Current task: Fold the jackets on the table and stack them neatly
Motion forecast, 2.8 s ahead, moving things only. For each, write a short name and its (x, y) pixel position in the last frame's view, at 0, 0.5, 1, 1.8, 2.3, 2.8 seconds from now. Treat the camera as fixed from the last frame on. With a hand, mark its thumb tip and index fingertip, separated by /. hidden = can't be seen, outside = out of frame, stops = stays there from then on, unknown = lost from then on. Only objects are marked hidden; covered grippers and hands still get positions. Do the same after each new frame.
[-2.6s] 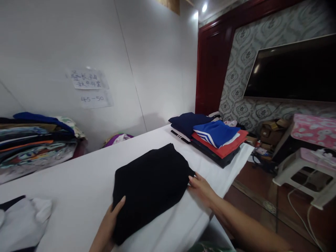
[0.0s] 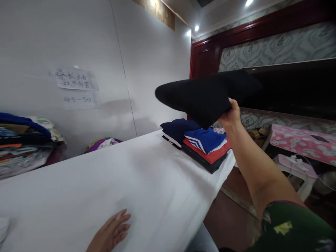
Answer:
folded black jacket: (210, 94) (209, 136) (209, 137) (208, 141) stops
right hand: (232, 104)/(218, 104) (221, 141)/(222, 142) (223, 143)/(221, 146) (195, 131)/(197, 129) unknown

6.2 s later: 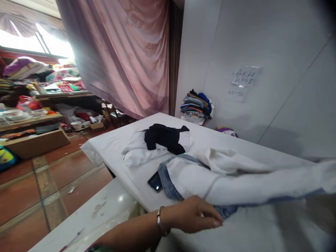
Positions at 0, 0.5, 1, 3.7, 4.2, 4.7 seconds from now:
white jacket with blue denim trim: hidden (240, 191) (258, 214) (254, 217) (253, 219) (242, 208)
left hand: (220, 229)/(228, 229) (204, 170)/(200, 162) (228, 196)/(222, 190) (202, 196)/(200, 179) (212, 152)/(210, 152) (212, 152)/(209, 149)

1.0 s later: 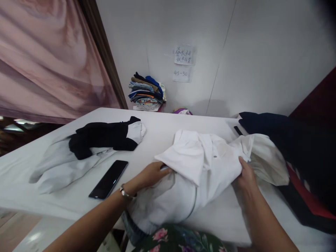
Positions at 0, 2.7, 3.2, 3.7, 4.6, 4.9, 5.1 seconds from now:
left hand: (172, 171)/(170, 168) (146, 184)/(150, 168) (157, 137)/(158, 138) (165, 137)/(163, 134) (158, 118)/(157, 120) (158, 142)/(153, 137) (149, 173)/(141, 162)
right hand: (235, 158)/(233, 156) (250, 187)/(249, 176) (233, 153)/(231, 146) (200, 131)/(203, 125) (217, 132)/(224, 133) (227, 131)/(231, 133) (234, 124)/(236, 126)

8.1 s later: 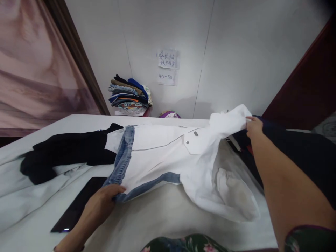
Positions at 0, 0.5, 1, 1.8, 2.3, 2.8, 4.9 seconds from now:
white jacket with blue denim trim: (171, 150) (168, 156) (167, 158) (168, 157) (169, 158) (172, 161) hidden
left hand: (109, 199)/(124, 192) (110, 200)/(125, 191) (110, 201)/(120, 188) (110, 202)/(121, 190) (108, 202)/(120, 191) (103, 213)/(122, 195) unknown
right hand: (240, 114)/(233, 116) (211, 170)/(209, 162) (238, 194)/(235, 186) (232, 180)/(229, 174) (232, 180)/(230, 173) (231, 198)/(229, 185) (203, 191)/(201, 186)

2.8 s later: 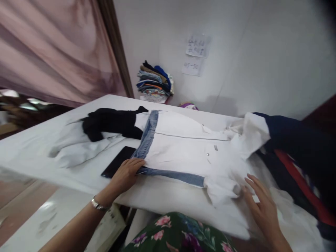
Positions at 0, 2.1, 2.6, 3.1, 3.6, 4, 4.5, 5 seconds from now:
right hand: (244, 190)/(243, 179) (215, 179)/(212, 175) (216, 179)/(213, 175) (215, 179)/(213, 175) (216, 179)/(212, 175) (216, 179)/(213, 175) (218, 184)/(214, 178) (204, 200)/(202, 184)

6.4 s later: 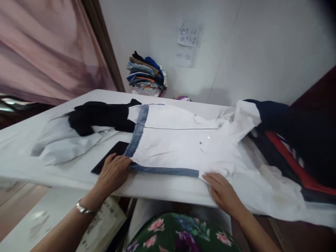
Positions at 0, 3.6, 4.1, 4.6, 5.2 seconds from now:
white jacket with blue denim trim: (181, 139) (186, 126) (186, 126) (187, 123) (188, 126)
left hand: (124, 168)/(133, 165) (148, 123)/(146, 123) (142, 131)/(136, 127) (142, 117)/(137, 118) (141, 124)/(133, 124)
right hand: (214, 186)/(202, 177) (227, 139)/(227, 142) (230, 130)/(231, 132) unknown

